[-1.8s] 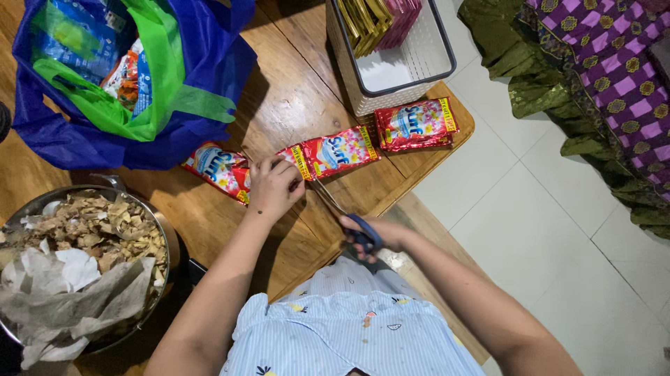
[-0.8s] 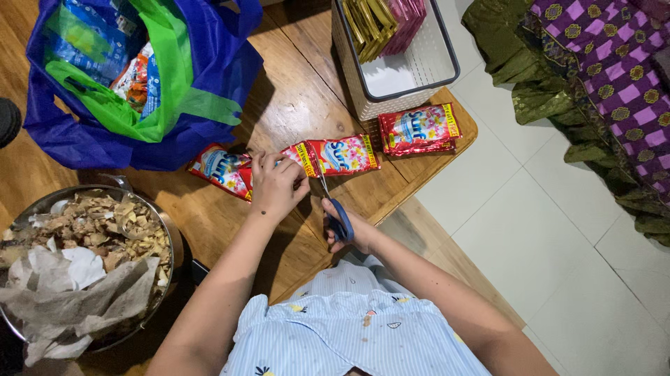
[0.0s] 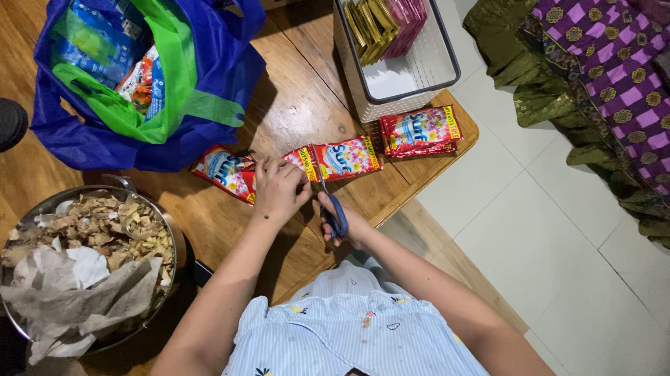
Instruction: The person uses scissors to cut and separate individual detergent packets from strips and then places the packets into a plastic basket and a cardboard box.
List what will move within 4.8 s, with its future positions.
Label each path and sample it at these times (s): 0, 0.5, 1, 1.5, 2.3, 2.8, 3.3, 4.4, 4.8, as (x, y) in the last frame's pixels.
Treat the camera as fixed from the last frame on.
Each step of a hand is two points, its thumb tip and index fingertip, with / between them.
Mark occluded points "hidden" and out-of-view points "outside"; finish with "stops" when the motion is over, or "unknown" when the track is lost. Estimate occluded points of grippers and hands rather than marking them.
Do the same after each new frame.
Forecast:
blue-handled scissors: (328, 196) (323, 193) (324, 186) (372, 192) (460, 166) (488, 149) (476, 147) (352, 214) (332, 206)
red Surf detergent packet: (348, 159) (345, 156) (347, 157) (349, 158) (407, 151) (434, 136) (414, 130) (414, 123) (414, 123)
red Surf detergent packet: (298, 163) (292, 163) (293, 168) (286, 184) (286, 184) (286, 184) (285, 187) (327, 143) (321, 141)
red Surf detergent packet: (226, 172) (222, 172) (224, 172) (225, 172) (225, 172) (225, 172) (209, 165) (252, 184) (245, 189)
left hand: (305, 184)/(298, 182) (301, 184)/(295, 184) (303, 189)/(295, 186) (324, 183)/(316, 158) (379, 174)/(399, 151) (389, 146)/(387, 137) (241, 201)/(251, 164) (296, 192)/(287, 177) (294, 187)/(289, 181)
right hand: (323, 196)/(323, 220) (318, 194)/(324, 218) (318, 183)/(326, 206) (361, 190)/(363, 197) (430, 164)/(437, 169) (455, 142)/(466, 146) (442, 142)/(453, 147) (350, 219)/(363, 238) (326, 207)/(340, 227)

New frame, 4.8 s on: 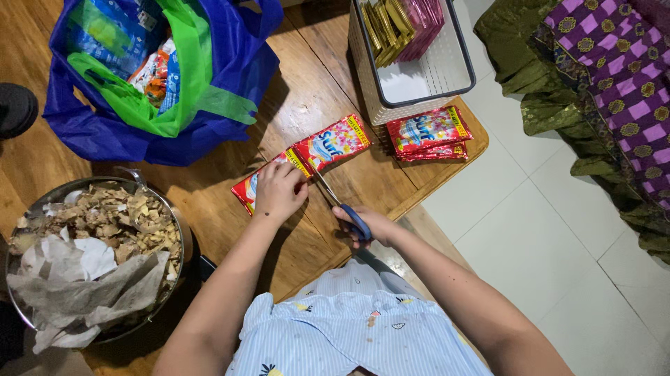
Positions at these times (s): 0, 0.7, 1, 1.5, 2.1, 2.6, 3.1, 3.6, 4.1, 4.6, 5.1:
blue-handled scissors: (341, 207) (331, 199) (330, 198) (330, 201) (322, 189) (339, 186) (369, 193) (363, 195) stops
red Surf detergent packet: (335, 142) (334, 143) (334, 144) (333, 145) (333, 147) (336, 151) (336, 151) (336, 151) (338, 158) (330, 132) (330, 142)
red Surf detergent packet: (255, 186) (254, 186) (254, 187) (253, 188) (258, 190) (280, 180) (269, 191) (334, 149) (330, 153) (327, 130) (328, 140)
left hand: (305, 186)/(300, 180) (302, 185)/(297, 182) (301, 186)/(296, 183) (302, 187)/(296, 183) (303, 191)/(297, 187) (299, 197)/(283, 165) (283, 177)/(269, 150) (334, 124)/(334, 117) (328, 168)/(321, 143) (323, 146)/(321, 123) (317, 137)/(315, 130)
right hand: (336, 208)/(348, 229) (324, 198)/(337, 221) (324, 196)/(338, 220) (323, 201)/(340, 224) (316, 191)/(333, 212) (333, 203)/(345, 197) (393, 205)/(388, 185) (385, 202)/(382, 189) (353, 177)/(359, 162) (332, 145)/(334, 133) (336, 147)/(336, 125)

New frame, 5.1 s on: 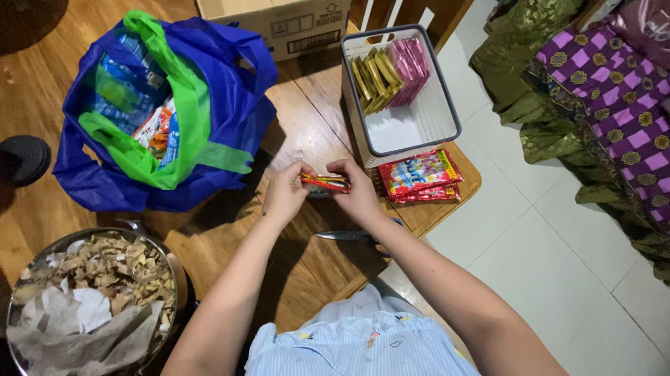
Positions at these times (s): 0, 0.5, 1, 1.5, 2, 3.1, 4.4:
red Surf detergent packet: (420, 171) (420, 171) (420, 171) (420, 171) (420, 171) (418, 173) (408, 100)
red Surf detergent packet: (325, 186) (322, 188) (439, 63) (428, 93) (436, 101) (445, 104) (445, 104)
red Surf detergent packet: (325, 182) (320, 184) (430, 65) (422, 95) (431, 103) (438, 104) (438, 104)
left hand: (313, 181)/(311, 174) (321, 196)/(317, 173) (398, 110)/(387, 57) (416, 132)/(402, 104) (420, 128)/(407, 101) (390, 181)/(381, 174) (392, 121)/(383, 99)
right hand: (332, 189)/(330, 169) (337, 184)/(338, 173) (456, 64)/(462, 53) (442, 86)/(444, 81) (436, 92)/(465, 72) (441, 174)/(458, 168) (416, 89)/(425, 78)

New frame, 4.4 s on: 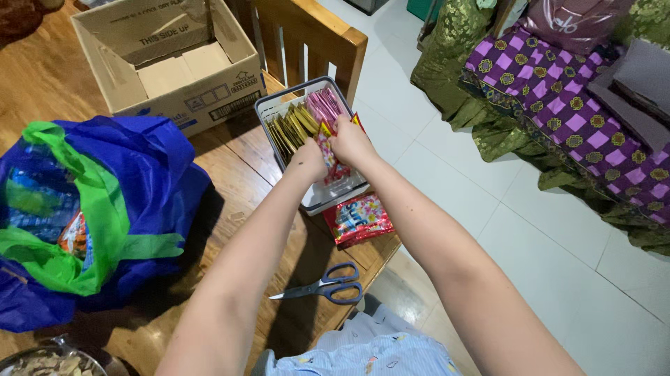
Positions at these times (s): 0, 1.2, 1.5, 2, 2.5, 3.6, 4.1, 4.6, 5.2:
stack of red Surf packets: (359, 219) (359, 219) (365, 222) (368, 224) (364, 225) (316, 155) (324, 158) (325, 158) (308, 167)
left hand: (322, 169)/(309, 150) (356, 191)/(342, 202) (347, 234)/(334, 223) (349, 239)/(341, 216) (351, 226)/(351, 213) (294, 142)/(315, 143) (312, 127)/(320, 145) (296, 132)/(315, 141) (282, 139)/(283, 127)
right hand: (333, 138)/(338, 126) (407, 188)/(412, 190) (387, 209)/(399, 211) (385, 230)/(387, 209) (385, 223)/(381, 209) (316, 152)/(322, 129) (327, 148)/(323, 128) (335, 144)/(333, 126) (298, 146)/(303, 141)

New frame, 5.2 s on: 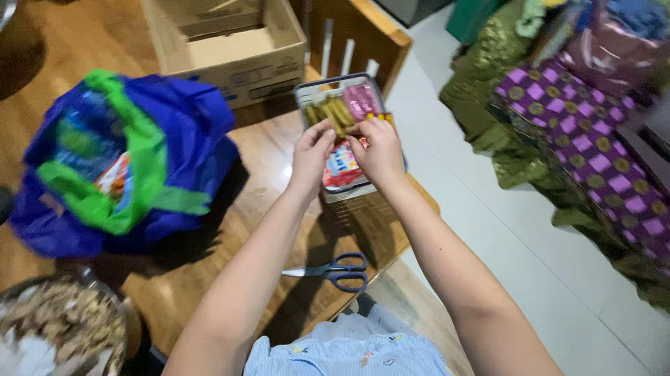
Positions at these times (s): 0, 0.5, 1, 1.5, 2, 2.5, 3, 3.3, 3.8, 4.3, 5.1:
strip of blue Breeze packets: hidden (127, 167) (127, 167) (127, 167) (142, 153) (166, 169) (176, 179) (176, 179) (120, 141) (65, 115) (34, 82)
blue tote bag with green inner bag: (124, 162) (124, 162) (137, 171) (137, 164) (134, 166) (146, 175) (149, 183) (157, 185) (139, 185) (126, 189) (156, 183)
left hand: (332, 130)/(334, 121) (131, 198)/(113, 188) (96, 204)/(73, 199) (82, 171)/(68, 163) (143, 175)/(112, 161) (163, 195)/(152, 195) (170, 215)/(169, 211) (159, 215)/(159, 208) (79, 154)/(69, 150) outside outside
right hand: (349, 137)/(354, 133) (172, 194)/(141, 179) (136, 150)/(138, 126) (151, 130)/(138, 99) (185, 117)/(171, 77) (200, 146)/(169, 133) (206, 157)/(190, 135) (209, 158)/(193, 138) (204, 161)/(191, 138) (164, 164)/(161, 143) (171, 213)/(192, 181)

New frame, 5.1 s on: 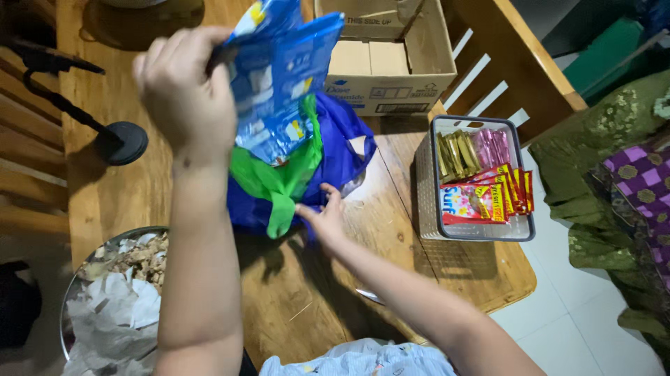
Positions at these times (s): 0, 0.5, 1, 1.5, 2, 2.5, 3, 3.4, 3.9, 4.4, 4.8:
blue-handled scissors: (370, 296) (370, 296) (370, 296) (423, 349) (434, 361) (436, 340) (379, 262) (395, 234) (388, 364) outside (370, 372)
strip of blue Breeze packets: (277, 78) (285, 112) (315, 205) (342, 235) (337, 218) (341, 255) (328, 261) (333, 249) (327, 264) (318, 276) (318, 273)
blue tote bag with green inner bag: (293, 172) (273, 157) (254, 159) stops
left hand: (209, 66)/(225, 44) (221, 128)/(236, 108) (348, 221)/(353, 216) (391, 284)/(384, 282) (307, 222)/(307, 223) (321, 268)/(319, 259) (320, 289)/(322, 278) (347, 300)/(351, 297) (332, 315)/(308, 299) (326, 340)/(310, 330) (316, 340)/(302, 345)
right hand: (298, 206)/(325, 182) (289, 192)/(305, 162) (405, 294)/(403, 287) (435, 352)/(431, 335) (463, 363)/(449, 341) (414, 340)/(427, 330) (378, 269)/(386, 256) (384, 237)/(399, 225) (384, 348)/(383, 360) (380, 363)/outside (372, 358)/(390, 372)

